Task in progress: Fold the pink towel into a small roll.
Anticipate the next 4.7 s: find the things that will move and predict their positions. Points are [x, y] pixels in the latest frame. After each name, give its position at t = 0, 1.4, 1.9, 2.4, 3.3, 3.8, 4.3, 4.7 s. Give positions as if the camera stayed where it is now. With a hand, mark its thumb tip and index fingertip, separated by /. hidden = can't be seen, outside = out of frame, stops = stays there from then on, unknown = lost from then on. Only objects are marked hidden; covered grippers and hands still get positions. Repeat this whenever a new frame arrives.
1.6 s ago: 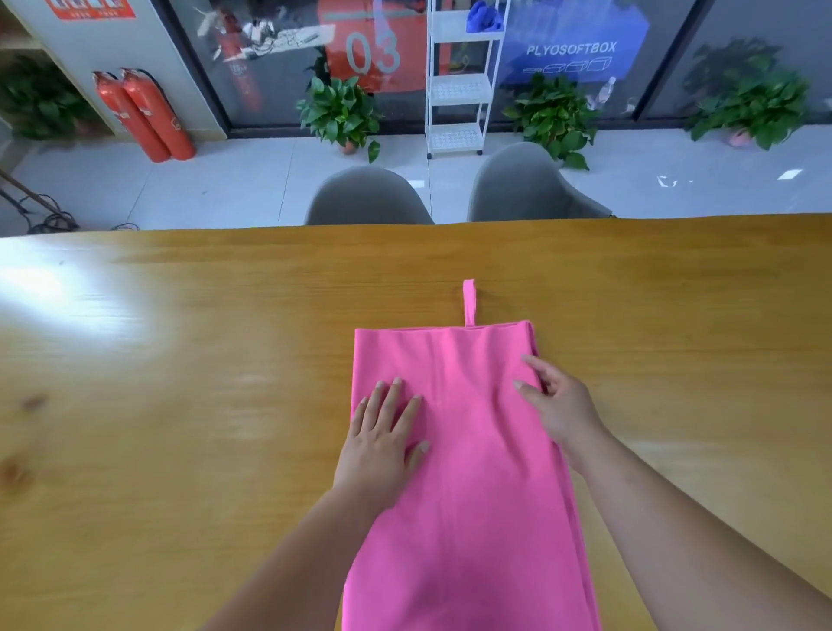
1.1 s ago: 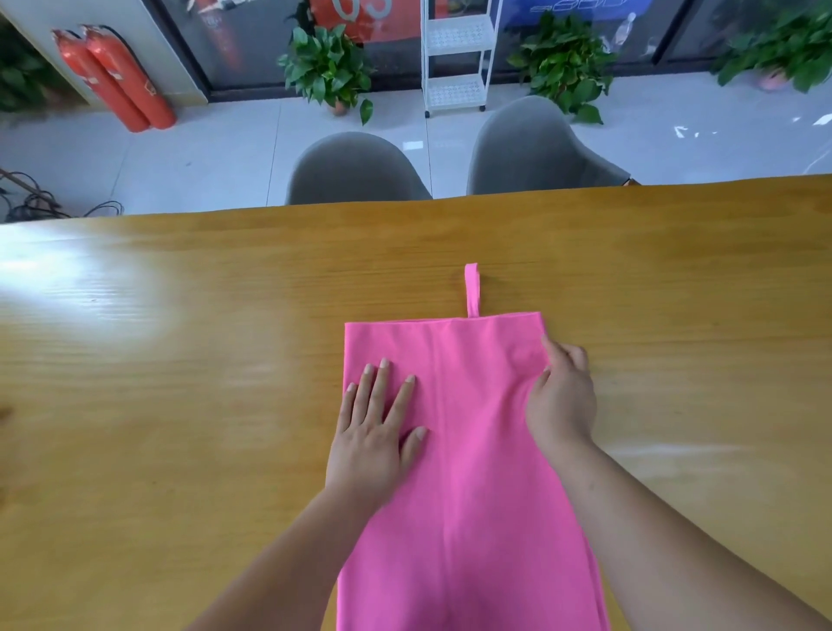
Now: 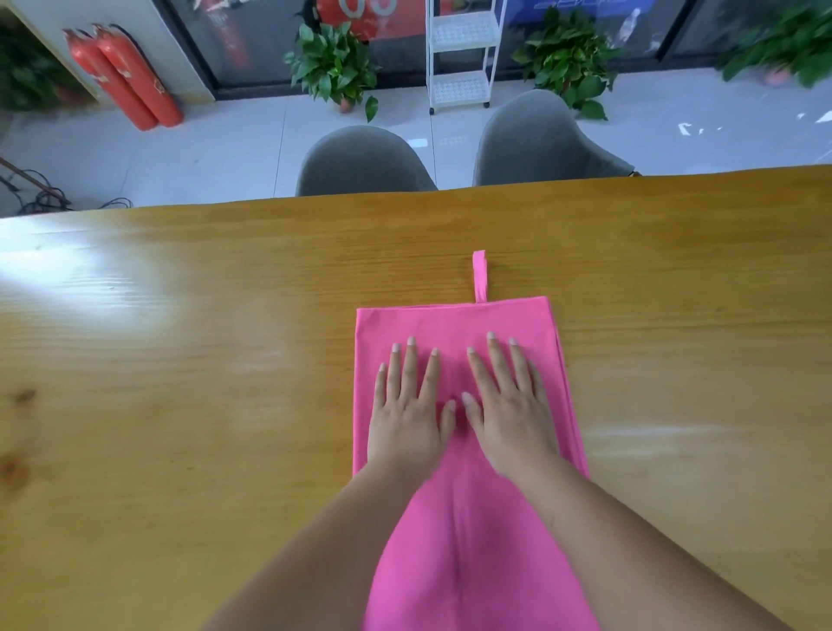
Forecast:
pink towel: [471, 501] [470, 467] [472, 430] [475, 396] [472, 422] [471, 459] [472, 447] [475, 424]
left hand: [448, 402]/[430, 355] [430, 461]/[412, 404] [374, 286]/[351, 255] [373, 245]/[363, 249] [454, 336]/[433, 293] [437, 448]/[419, 396] [457, 416]/[439, 368] [443, 423]/[425, 372]
right hand: [467, 392]/[479, 348] [498, 458]/[508, 405] [537, 279]/[558, 255] [546, 243]/[558, 232] [467, 332]/[481, 290] [493, 447]/[506, 396] [473, 421]/[484, 375] [499, 421]/[515, 374]

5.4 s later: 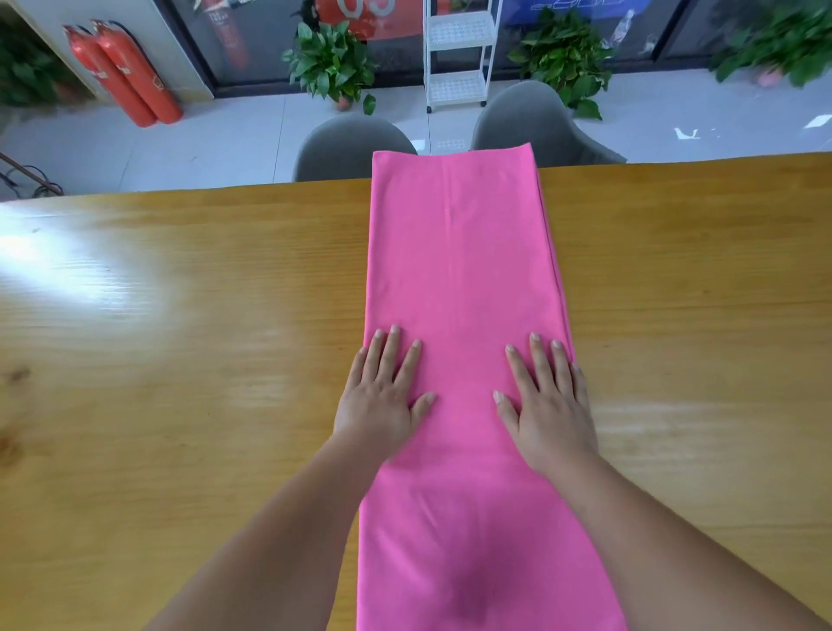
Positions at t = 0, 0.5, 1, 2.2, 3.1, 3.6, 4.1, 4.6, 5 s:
pink towel: [468, 358] [467, 352] [473, 388] [473, 388] [473, 388] [473, 388] [472, 396] [445, 404] [439, 425]
left hand: [428, 388]/[408, 340] [431, 454]/[415, 398] [425, 533]/[411, 460] outside/[390, 581] [291, 463]/[300, 410] [334, 408]/[340, 362] [366, 360]/[376, 328] [326, 364]/[350, 334] [327, 366]/[348, 331]
right hand: [502, 393]/[519, 348] [501, 453]/[508, 401] [516, 521]/[523, 462] outside/[531, 582] [360, 531]/[382, 480] [336, 519]/[348, 472] [370, 517]/[374, 478] [313, 532]/[346, 506] [293, 559]/[351, 515]

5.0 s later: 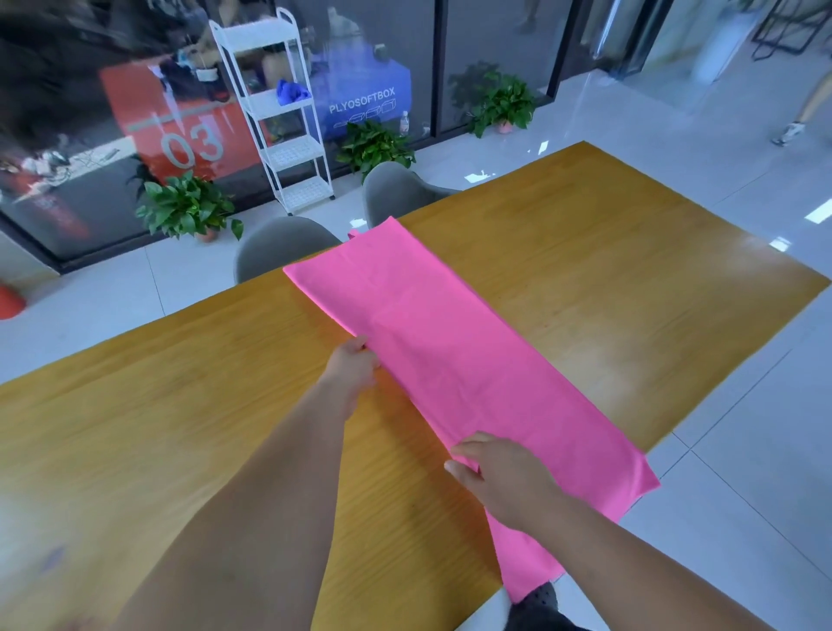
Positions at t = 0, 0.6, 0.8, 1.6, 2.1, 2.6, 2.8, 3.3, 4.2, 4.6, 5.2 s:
pink towel: [465, 371] [480, 357] [497, 352] [493, 348] [507, 353] [522, 356] [520, 357] [529, 361] [517, 362] [525, 367] [533, 392]
left hand: [376, 364]/[373, 340] [449, 305]/[432, 284] [483, 300]/[464, 272] [528, 455]/[538, 416] [604, 490]/[591, 460] [664, 507]/[644, 466] [647, 523]/[615, 478] [621, 522]/[577, 511] [608, 516]/[593, 533] [617, 522]/[595, 500] [643, 568]/[639, 552]
right hand: [446, 459]/[451, 448] [549, 368]/[533, 370] [571, 362]/[555, 361] [618, 415]/[602, 406] [629, 439]/[608, 427] [655, 460]/[634, 427] [655, 478]/[633, 429] [673, 447]/[662, 419] [660, 472]/[660, 462] [671, 481]/[648, 453] [705, 515]/[678, 498]

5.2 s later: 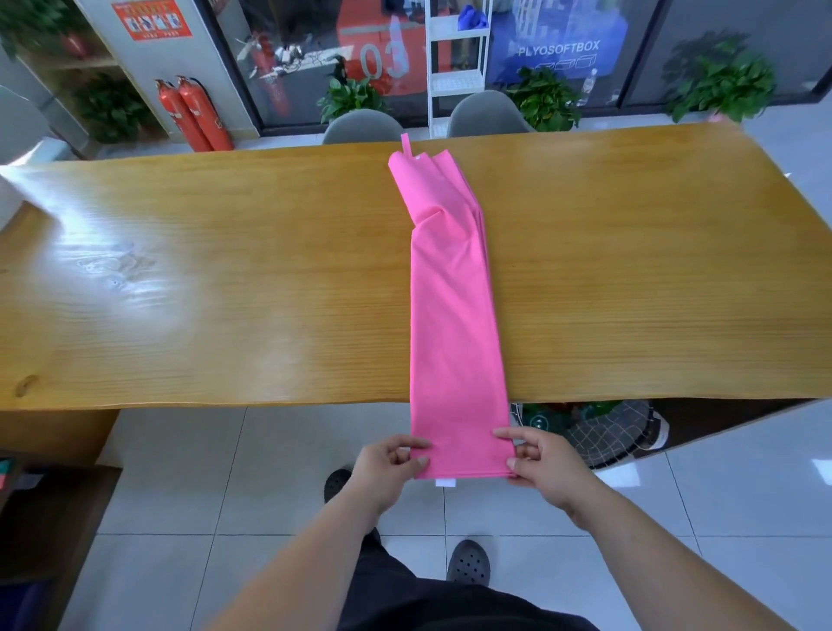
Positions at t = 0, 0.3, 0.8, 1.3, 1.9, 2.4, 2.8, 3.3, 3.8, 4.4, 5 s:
pink towel: [452, 310] [455, 332] [455, 333] [456, 344] [459, 352] [459, 352] [459, 352] [458, 333] [458, 329] [458, 325] [452, 297]
left hand: [425, 464]/[428, 450] [406, 510]/[426, 494] [426, 426]/[434, 370] [424, 414]/[424, 366] [424, 381]/[432, 355] [407, 276]/[405, 247] [404, 237]/[402, 209] [402, 225]/[394, 201] [407, 219]/[399, 202] [404, 223]/[398, 216] [422, 184]/[418, 178]
right hand: [514, 468]/[495, 437] [517, 504]/[495, 479] [468, 418]/[471, 371] [470, 408]/[473, 369] [476, 369]/[477, 367] [473, 268]/[475, 261] [454, 230]/[456, 220] [437, 214]/[441, 213] [456, 208]/[456, 208] [448, 210]/[454, 206] [469, 184]/[472, 185]

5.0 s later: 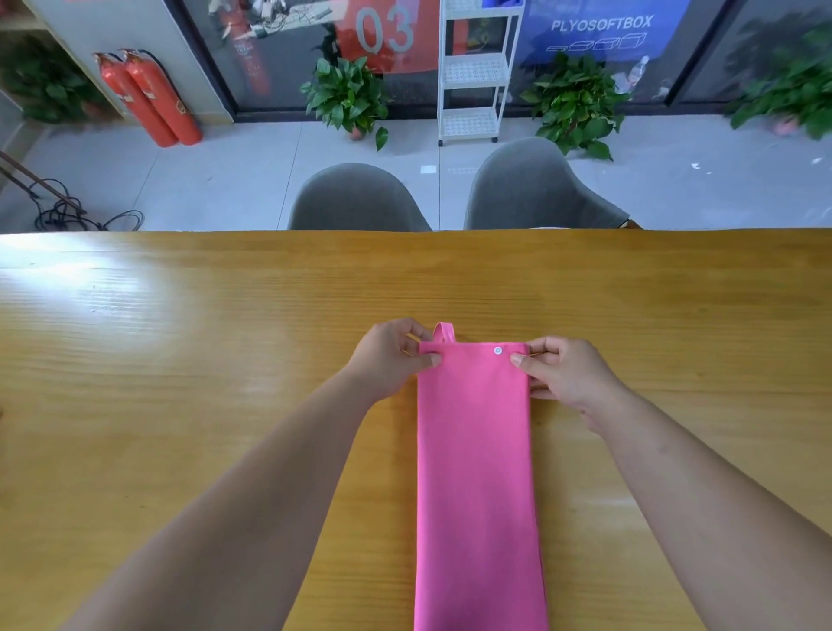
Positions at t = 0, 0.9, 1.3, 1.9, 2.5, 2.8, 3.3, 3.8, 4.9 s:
pink towel: [478, 553] [477, 543] [477, 543] [469, 515] [468, 495] [469, 454] [473, 420] [473, 391] [469, 394]
left hand: [438, 359]/[432, 347] [426, 353]/[422, 325] [410, 409]/[398, 367] stops
right hand: [512, 360]/[515, 356] [530, 369]/[527, 346] [429, 432]/[444, 380] [427, 390]/[451, 341] [425, 423]/[452, 373] [425, 375]/[450, 332] [426, 409]/[450, 360] [426, 437]/[448, 385] [437, 449]/[461, 397]

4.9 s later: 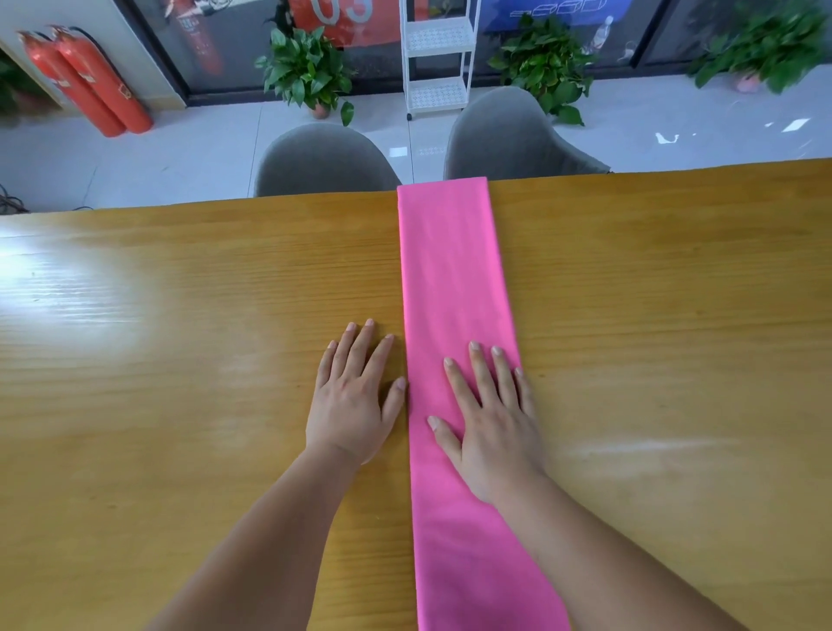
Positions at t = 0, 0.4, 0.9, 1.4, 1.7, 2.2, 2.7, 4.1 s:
left hand: [396, 374]/[385, 336] [456, 475]/[441, 418] [477, 578]/[451, 491] outside/[429, 589] outside outside outside outside
right hand: [435, 413]/[457, 356] [482, 466]/[488, 416] [483, 568]/[493, 487] outside/[514, 589] outside outside outside outside

